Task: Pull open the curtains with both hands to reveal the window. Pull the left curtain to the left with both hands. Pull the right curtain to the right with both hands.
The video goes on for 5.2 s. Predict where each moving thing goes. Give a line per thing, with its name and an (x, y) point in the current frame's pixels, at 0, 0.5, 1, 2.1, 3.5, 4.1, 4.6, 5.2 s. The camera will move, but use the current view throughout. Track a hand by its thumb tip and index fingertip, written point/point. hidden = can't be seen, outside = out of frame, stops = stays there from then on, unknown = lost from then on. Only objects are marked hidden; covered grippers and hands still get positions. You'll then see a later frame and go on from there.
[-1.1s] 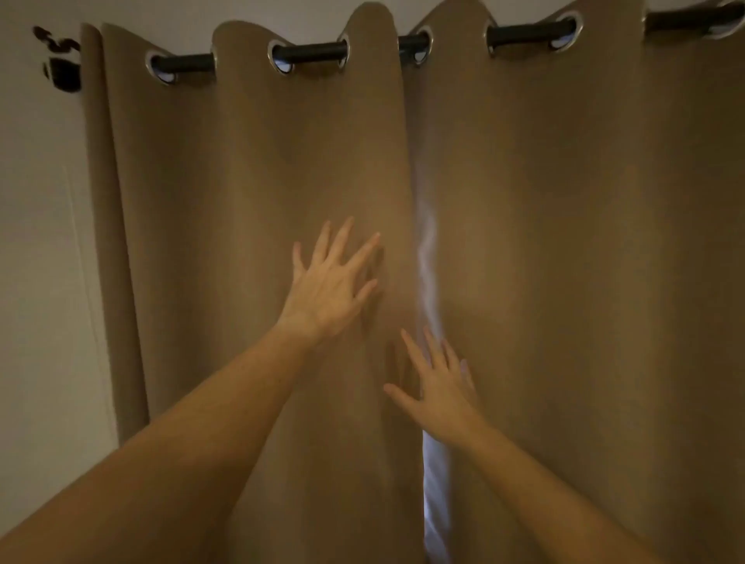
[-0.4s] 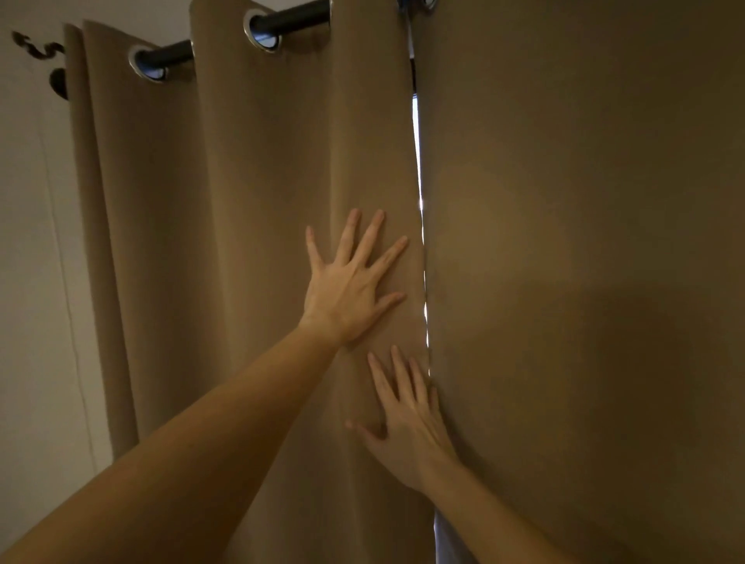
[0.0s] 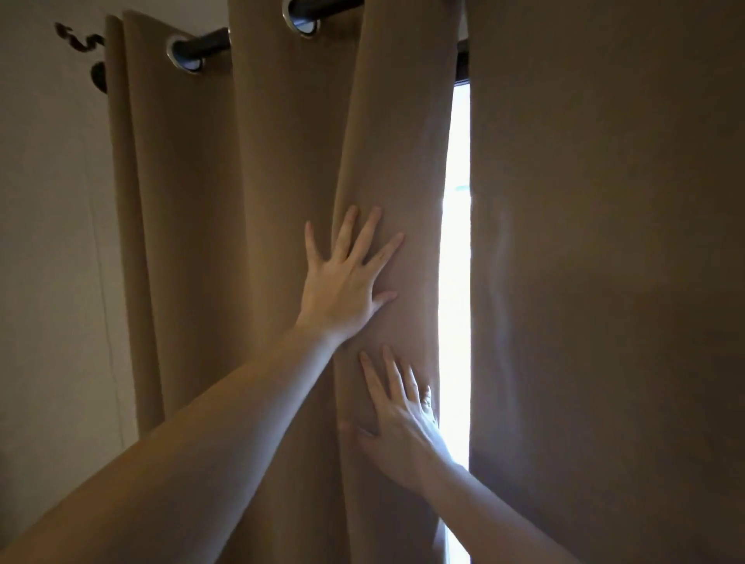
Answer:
brown grommet curtain panel: (291, 285) (246, 277) (196, 281) (134, 285) (181, 346) (163, 337) (163, 337) hidden
brown grommet curtain panel: (611, 285) (611, 285) (611, 285) (611, 285) (611, 285) (611, 285) (611, 285) (599, 353)
left hand: (400, 289)/(398, 226) (307, 275)/(306, 226) (219, 273)/(217, 227) (127, 270)/(122, 229) (213, 288)/(207, 255) (308, 287)/(298, 241) (423, 265)/(416, 217) (513, 265)/(507, 208)
right hand: (343, 419)/(369, 349) (257, 386)/(281, 331) (164, 376)/(190, 325) (75, 367)/(104, 320) (216, 420)/(233, 368) (303, 430)/(319, 374) (382, 402)/(404, 352) (452, 397)/(478, 349)

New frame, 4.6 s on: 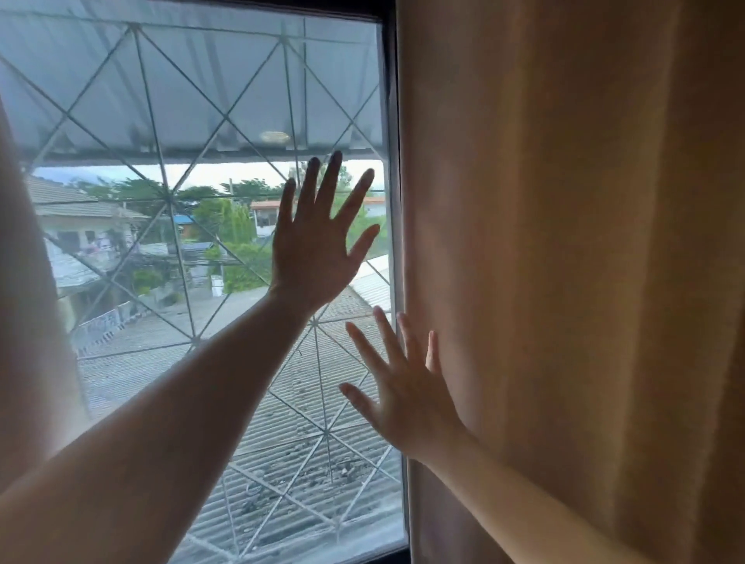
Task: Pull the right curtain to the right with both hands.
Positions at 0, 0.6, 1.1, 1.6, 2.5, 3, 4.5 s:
brown grommet curtain panel: (570, 285) (523, 274) (611, 249) (723, 236) (740, 230) outside outside
left hand: (378, 216)/(365, 161) (458, 214)/(449, 159) (537, 208)/(526, 152) (639, 200)/(619, 144) (731, 199)/(718, 146) outside outside
right hand: (342, 380)/(354, 319) (403, 352)/(418, 301) (471, 332)/(483, 285) (568, 322)/(573, 283) (656, 297)/(668, 266) (695, 288)/(708, 257) (724, 292)/(733, 263)

